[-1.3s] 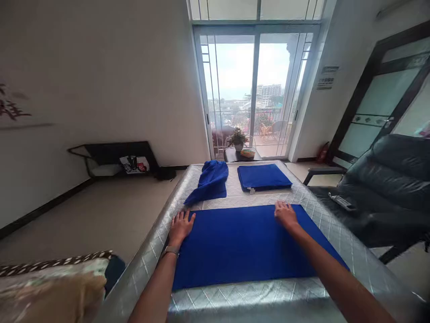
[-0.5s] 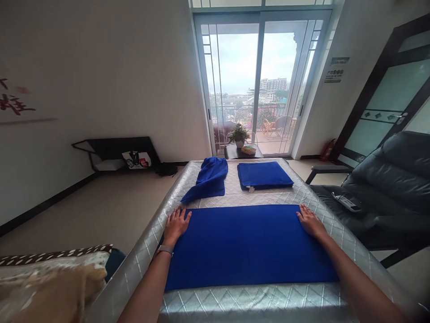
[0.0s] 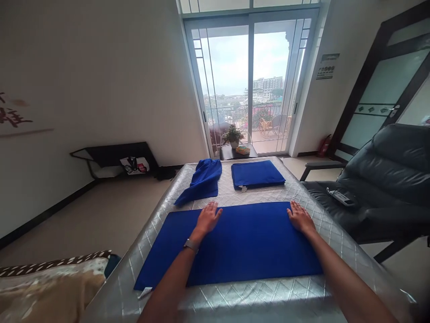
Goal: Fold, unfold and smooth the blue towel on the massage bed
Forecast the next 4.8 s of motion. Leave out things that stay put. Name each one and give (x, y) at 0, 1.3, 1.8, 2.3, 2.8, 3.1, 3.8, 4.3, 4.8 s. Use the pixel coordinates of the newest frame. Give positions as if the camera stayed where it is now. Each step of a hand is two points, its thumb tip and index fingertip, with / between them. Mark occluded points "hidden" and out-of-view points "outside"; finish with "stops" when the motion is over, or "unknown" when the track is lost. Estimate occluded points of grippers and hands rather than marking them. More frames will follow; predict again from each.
left hand: (220, 210)/(217, 202) (187, 217)/(183, 209) (187, 217)/(183, 209) (193, 208)/(188, 205) (227, 216)/(225, 208) (187, 217)/(184, 209) (185, 217)/(181, 209) (185, 217)/(181, 209) (188, 215)/(181, 208)
right hand: (288, 210)/(291, 203) (224, 217)/(227, 207) (283, 210)/(286, 202) (285, 209)/(287, 202) (285, 210)/(288, 202) (285, 210)/(287, 202) (240, 212)/(242, 204) (266, 212)/(269, 203) (283, 210)/(286, 203)

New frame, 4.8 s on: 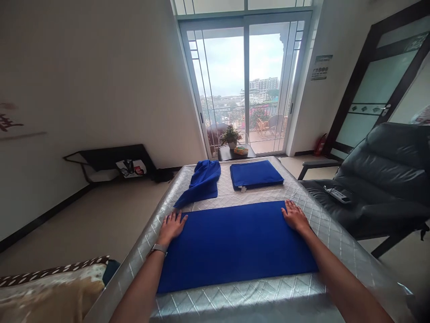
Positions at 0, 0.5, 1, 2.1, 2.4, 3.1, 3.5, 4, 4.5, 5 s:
left hand: (188, 216)/(181, 209) (229, 218)/(226, 208) (184, 220)/(177, 213) (184, 220)/(178, 213) (187, 216)/(178, 212) (198, 219)/(193, 211) (188, 220)/(183, 212) (188, 221)/(183, 213) (187, 221)/(182, 212) (237, 219)/(234, 210)
right hand: (283, 209)/(285, 201) (283, 209)/(286, 201) (283, 209)/(285, 201) (285, 210)/(287, 202) (283, 210)/(286, 202) (284, 210)/(286, 202) (280, 207)/(282, 201) (235, 216)/(238, 207) (285, 209)/(287, 201) (284, 209)/(286, 201)

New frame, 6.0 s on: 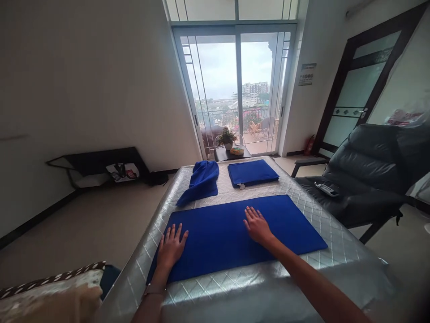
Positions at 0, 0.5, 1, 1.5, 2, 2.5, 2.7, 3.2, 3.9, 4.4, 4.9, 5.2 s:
left hand: (186, 235)/(180, 225) (186, 234)/(180, 225) (240, 232)/(236, 219) (183, 253)/(176, 241) (183, 257)/(179, 244) (178, 266)/(180, 252) (184, 253)/(176, 242) (240, 238)/(235, 224) (178, 258)/(181, 245) (178, 253)/(176, 242) (182, 246)/(171, 239) (230, 222)/(222, 214)
right hand: (246, 220)/(245, 209) (273, 222)/(276, 212) (284, 221)/(288, 211) (285, 221)/(288, 211) (244, 234)/(244, 221) (289, 231)/(292, 219) (296, 230)/(297, 218) (295, 230)/(296, 218) (285, 224)/(284, 214) (234, 226)/(236, 215) (287, 217)/(289, 207) (287, 217)/(289, 207)

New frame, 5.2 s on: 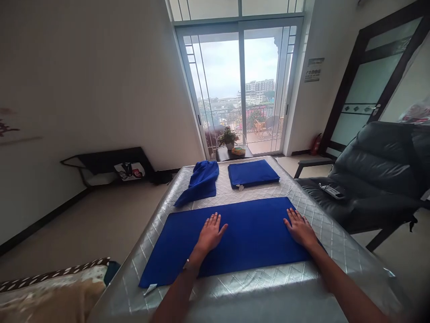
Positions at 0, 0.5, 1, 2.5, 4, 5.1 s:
left hand: (225, 225)/(219, 216) (203, 216)/(199, 208) (192, 217)/(186, 210) (216, 215)/(211, 208) (181, 218)/(173, 214) (180, 218)/(174, 213)
right hand: (285, 221)/(288, 211) (286, 221)/(288, 211) (231, 213)/(232, 205) (282, 205)/(285, 197) stops

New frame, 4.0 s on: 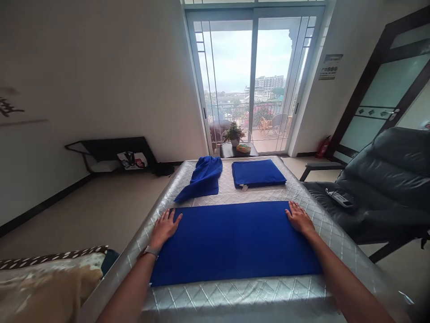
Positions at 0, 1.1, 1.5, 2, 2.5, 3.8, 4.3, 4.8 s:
left hand: (180, 215)/(173, 210) (180, 215)/(173, 208) (180, 214)/(174, 208) (179, 215)/(174, 208) (219, 226)/(220, 214) (173, 254)/(173, 238) (190, 247)/(177, 236) (208, 244)/(204, 228)
right hand: (287, 211)/(290, 202) (287, 210)/(290, 202) (227, 222)/(230, 210) (286, 217)/(290, 208) (287, 216)/(292, 208) (262, 243)/(265, 228) (300, 242)/(301, 227) (301, 242)/(301, 227)

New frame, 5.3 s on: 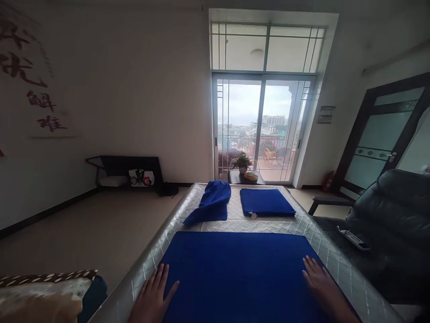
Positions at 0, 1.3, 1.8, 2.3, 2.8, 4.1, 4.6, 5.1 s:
left hand: (174, 286)/(175, 265) (185, 272)/(173, 259) (235, 239)/(231, 229) (193, 236)/(188, 227) (192, 237)/(188, 228) (241, 242)/(237, 232) (190, 236)/(184, 227) (191, 236)/(185, 227)

